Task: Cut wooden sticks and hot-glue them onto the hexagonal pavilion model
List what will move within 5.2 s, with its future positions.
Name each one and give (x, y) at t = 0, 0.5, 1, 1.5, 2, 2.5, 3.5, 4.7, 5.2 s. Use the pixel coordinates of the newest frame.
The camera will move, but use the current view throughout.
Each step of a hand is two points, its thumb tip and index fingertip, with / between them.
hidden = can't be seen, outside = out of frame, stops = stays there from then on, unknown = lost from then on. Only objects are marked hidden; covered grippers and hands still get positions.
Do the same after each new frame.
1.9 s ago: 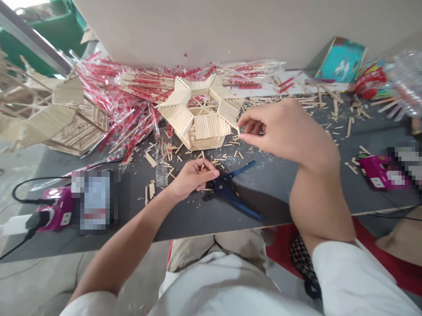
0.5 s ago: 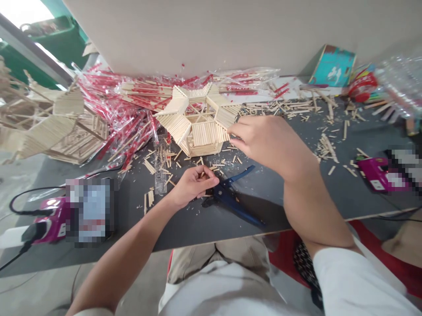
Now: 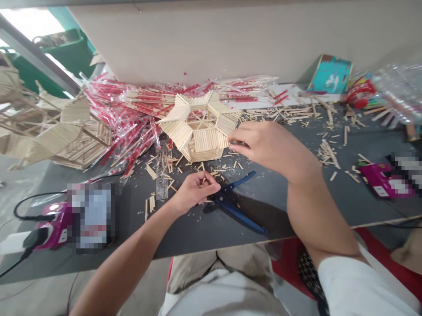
left hand: (223, 184)/(213, 187) (223, 184)/(213, 188) (223, 184)/(214, 187) (224, 185)/(214, 187) (224, 184)/(214, 187) (223, 185)/(214, 188) (224, 185)/(214, 188) (223, 185)/(214, 188) (217, 178)/(215, 179)
right hand: (235, 143)/(233, 147) (235, 143)/(231, 144) (235, 144)/(233, 148) (235, 144)/(234, 146) (234, 145)/(234, 145) (235, 145)/(234, 145) (235, 145)/(230, 143) (244, 146)/(236, 141) (240, 150)/(232, 143)

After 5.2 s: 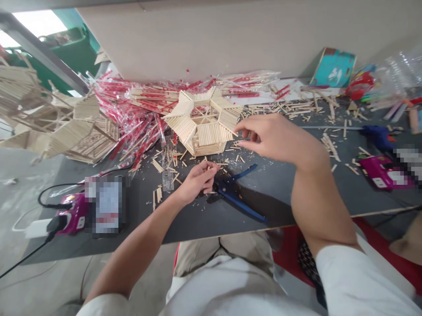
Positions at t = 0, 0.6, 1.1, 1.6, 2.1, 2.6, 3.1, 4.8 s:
short wooden stick: (208, 168) (206, 161) (211, 159) (213, 159) (219, 166) (223, 164) stops
left hand: (220, 169)/(218, 171) (212, 162)/(211, 161) (214, 160)/(218, 167) (216, 161)/(219, 165) (220, 170)/(220, 175) (160, 189)/(141, 170) (127, 205)/(73, 210) (127, 192)/(85, 189)
right hand: (241, 142)/(234, 136) (241, 145)/(241, 144) (241, 146)/(240, 145) (238, 150)/(237, 149) (219, 168)/(218, 165) (227, 162)/(228, 162) stops

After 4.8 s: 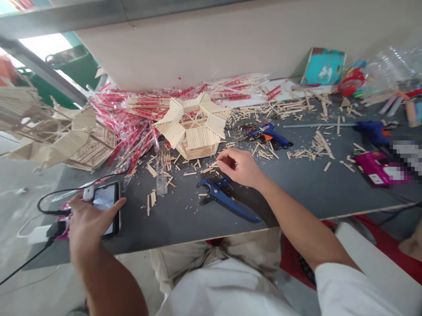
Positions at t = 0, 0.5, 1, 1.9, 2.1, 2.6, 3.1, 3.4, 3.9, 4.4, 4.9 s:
short wooden stick: (214, 164) (215, 164) (218, 166) (221, 160) (224, 154) (226, 147) (224, 143) (222, 144) (221, 142) stops
left hand: (123, 196)/(83, 195) (131, 194)/(105, 187) (218, 176)/(220, 164) (228, 168)/(223, 154) (230, 161)/(224, 168) (232, 150)/(236, 162) (229, 145)/(236, 157) (227, 144)/(234, 153) (226, 142)/(234, 153) (227, 141)/(233, 153) (223, 143)/(231, 149)
right hand: (218, 163)/(219, 163) (218, 163)/(218, 164) (218, 164)/(220, 165) (222, 159)/(224, 160) (224, 154)/(227, 155) (229, 131)/(234, 130) (222, 130)/(222, 129) (218, 132)/(221, 131) (222, 134)/(221, 135) stops

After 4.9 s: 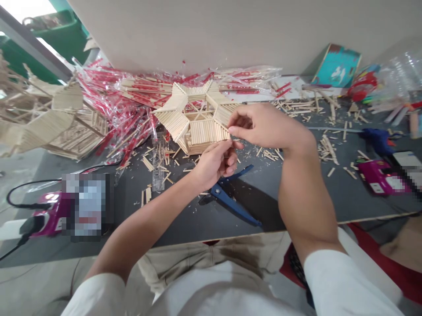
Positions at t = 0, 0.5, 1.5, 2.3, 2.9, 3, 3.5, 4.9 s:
short wooden stick: (230, 137) (230, 137) (231, 139) (230, 136) (231, 137) (230, 137) (231, 138) (218, 169)
left hand: (232, 140)/(241, 148) (234, 139)/(241, 148) (234, 140)/(242, 150) (235, 138)/(241, 148) (232, 140)/(240, 146) (231, 141)/(238, 145) (232, 140)/(232, 146) (216, 175)/(210, 183)
right hand: (231, 132)/(229, 131) (232, 128)/(229, 131) (234, 128)/(228, 130) (230, 132)/(229, 131) (230, 133)/(229, 131) (231, 133)/(229, 131) (231, 132)/(228, 131) (219, 174)/(224, 177)

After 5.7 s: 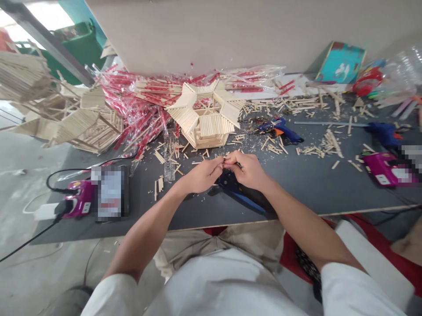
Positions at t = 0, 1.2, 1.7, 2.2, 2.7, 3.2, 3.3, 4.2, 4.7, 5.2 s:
short wooden stick: (224, 160) (224, 159) (227, 164) (229, 168) (225, 157) (225, 156) (226, 157) (225, 161) stops
left hand: (222, 166)/(220, 172) (222, 157)/(221, 170) (223, 163)/(232, 158) (227, 167)/(231, 160) (219, 158)/(222, 155) (220, 161)/(223, 157) (221, 162)/(225, 159) (222, 166)/(227, 164) (221, 165)/(222, 162) (221, 166)/(222, 164)
right hand: (225, 165)/(228, 167) (227, 162)/(229, 161) (228, 163)/(229, 161) (227, 164)/(227, 160) (227, 159)/(230, 157) (228, 156)/(227, 156) (227, 156)/(227, 157) (226, 164)/(225, 165) stops

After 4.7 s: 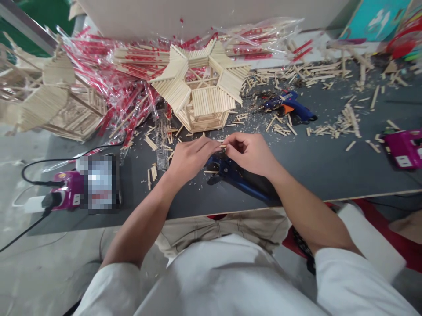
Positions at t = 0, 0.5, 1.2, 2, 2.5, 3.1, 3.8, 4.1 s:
blue-handled cutters: (239, 179) (239, 179) (237, 169) (232, 157) (222, 153) stops
short wooden stick: (223, 146) (222, 145) (215, 143) (214, 132) (212, 137) hidden hidden hidden
left hand: (219, 151)/(221, 147) (219, 152)/(220, 149) (211, 141)/(212, 140) (208, 140)/(209, 137) (209, 141)/(211, 139) stops
right hand: (225, 149)/(223, 150) (224, 149)/(223, 151) (240, 180)/(241, 154) (231, 169)/(233, 174) (222, 169)/(221, 166) (221, 171)/(219, 166) stops

